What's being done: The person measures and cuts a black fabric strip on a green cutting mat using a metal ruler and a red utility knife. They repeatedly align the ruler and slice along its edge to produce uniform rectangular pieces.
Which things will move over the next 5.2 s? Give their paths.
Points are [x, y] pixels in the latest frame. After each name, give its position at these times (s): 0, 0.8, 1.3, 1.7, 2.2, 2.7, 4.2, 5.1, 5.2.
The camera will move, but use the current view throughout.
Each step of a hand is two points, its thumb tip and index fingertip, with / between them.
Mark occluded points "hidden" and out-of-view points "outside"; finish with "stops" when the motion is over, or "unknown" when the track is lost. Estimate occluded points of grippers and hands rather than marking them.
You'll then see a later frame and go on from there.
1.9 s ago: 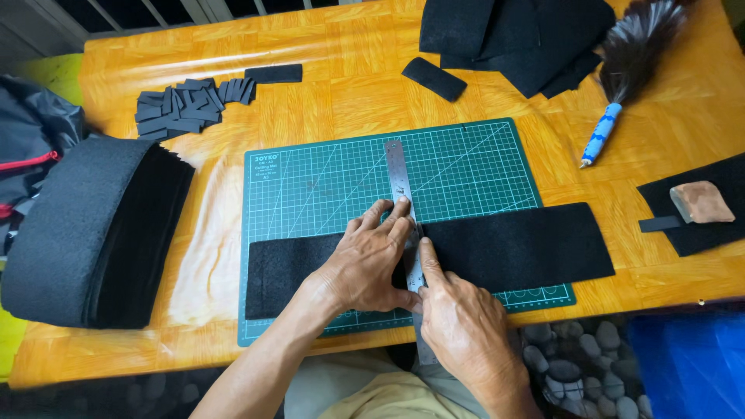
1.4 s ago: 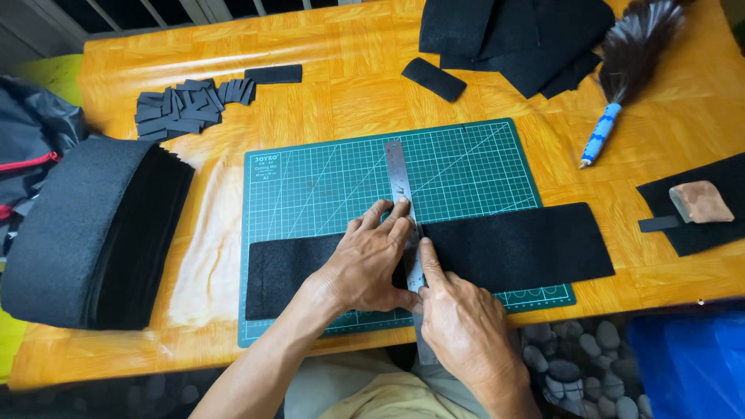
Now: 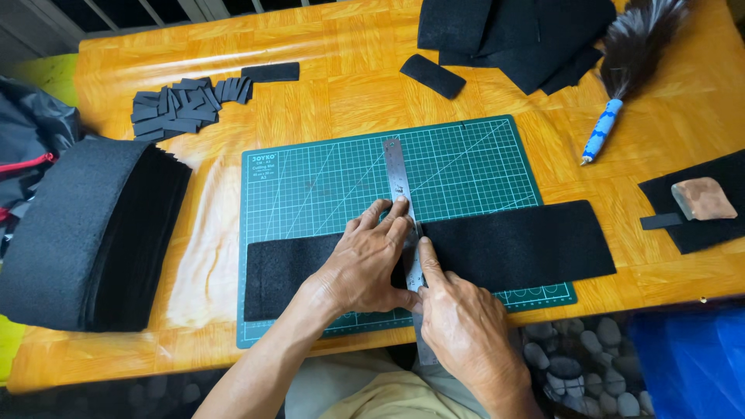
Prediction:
red utility knife: [427, 282] [427, 282] [426, 282] [426, 282] [425, 283] [424, 283] [442, 346] [455, 352] [446, 317]
left hand: [418, 310]/[406, 223] [418, 311]/[407, 221] [417, 326]/[410, 219] [417, 325]/[410, 220] [415, 311]/[407, 227] [417, 317]/[408, 227] stops
right hand: [421, 294]/[423, 241] [421, 294]/[423, 240] [415, 297]/[424, 239] [412, 296]/[423, 239] [421, 294]/[423, 239] [421, 299]/[421, 238] [435, 369]/[434, 301] [452, 373]/[444, 312] [438, 340]/[441, 277]

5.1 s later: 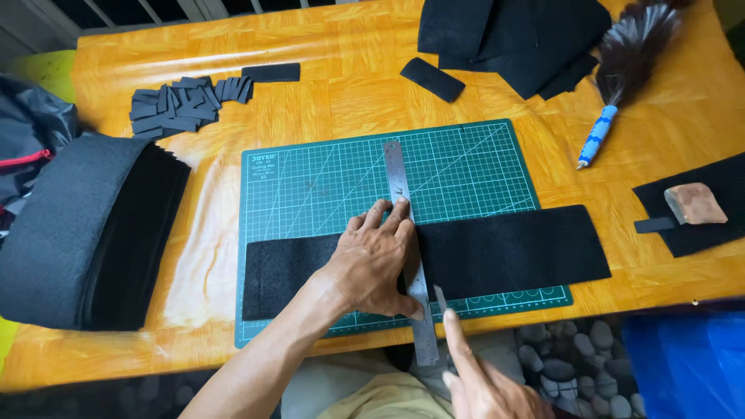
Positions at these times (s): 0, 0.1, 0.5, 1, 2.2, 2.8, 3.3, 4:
red utility knife: [453, 351] [444, 316] [429, 282] [426, 280] [425, 280] [429, 306] [438, 334] [441, 361]
right hand: [449, 372]/[442, 311] [436, 339]/[439, 277] [423, 292]/[428, 238] [422, 290]/[424, 237] [422, 291]/[420, 236] [429, 321]/[425, 260] [431, 350]/[431, 287] [431, 384]/[434, 310]

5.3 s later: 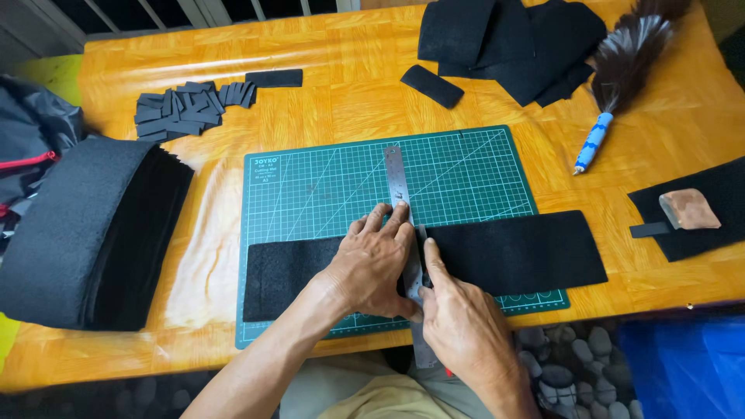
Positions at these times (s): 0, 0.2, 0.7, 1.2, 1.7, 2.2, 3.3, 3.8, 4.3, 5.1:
red utility knife: [428, 283] [426, 283] [424, 288] [433, 328] [441, 366] [458, 363] [458, 271] [459, 276] [445, 280] [440, 271]
right hand: [423, 292]/[428, 238] [419, 291]/[423, 238] [420, 301]/[422, 243] [431, 345]/[430, 285] [433, 387]/[433, 314] [448, 386]/[455, 310] [451, 280]/[463, 238] [449, 287]/[465, 239] [434, 281]/[442, 229] [430, 277]/[439, 227]

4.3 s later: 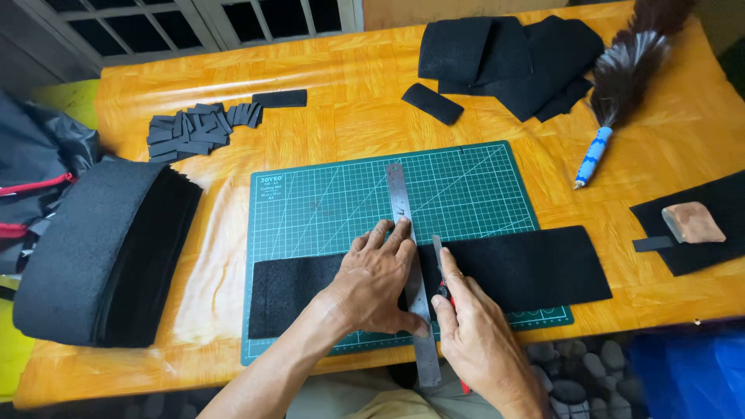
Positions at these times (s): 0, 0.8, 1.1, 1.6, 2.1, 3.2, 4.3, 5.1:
red utility knife: [446, 296] [441, 287] [443, 288] [437, 290] [428, 294] [431, 329] [452, 394] [458, 276]
left hand: [423, 334]/[409, 245] [421, 334]/[409, 244] [421, 335]/[409, 243] [422, 334]/[408, 246] [419, 330]/[409, 244] [423, 333]/[410, 243] [425, 333]/[411, 244] [428, 296]/[409, 246]
right hand: [435, 296]/[442, 244] [431, 292]/[439, 242] [434, 293]/[441, 243] [428, 295]/[434, 246] [420, 298]/[425, 251] [428, 344]/[428, 286] [445, 412]/[449, 337] [417, 303]/[471, 237]

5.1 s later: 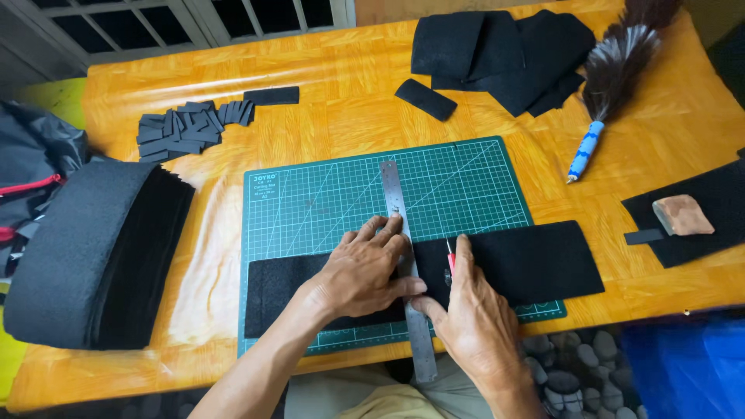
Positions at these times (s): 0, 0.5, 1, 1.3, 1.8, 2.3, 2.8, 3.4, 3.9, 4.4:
red utility knife: [453, 274] [453, 273] [454, 270] [454, 269] [456, 270] [455, 270] [456, 270] [455, 271] [448, 293] [425, 289]
left hand: [423, 295]/[404, 244] [412, 292]/[401, 245] [411, 296]/[403, 249] [412, 296]/[402, 250] [413, 297]/[402, 252] [413, 297]/[401, 253] [412, 298]/[402, 253] [411, 300]/[402, 252] [412, 305]/[402, 251] [412, 298]/[405, 248]
right hand: [412, 301]/[465, 235] [410, 303]/[465, 235] [412, 302]/[465, 233] [412, 303]/[466, 232] [413, 304]/[465, 233] [413, 304]/[465, 232] [413, 304]/[465, 232] [413, 304]/[464, 234] [437, 301]/[444, 248] [415, 297]/[423, 247]

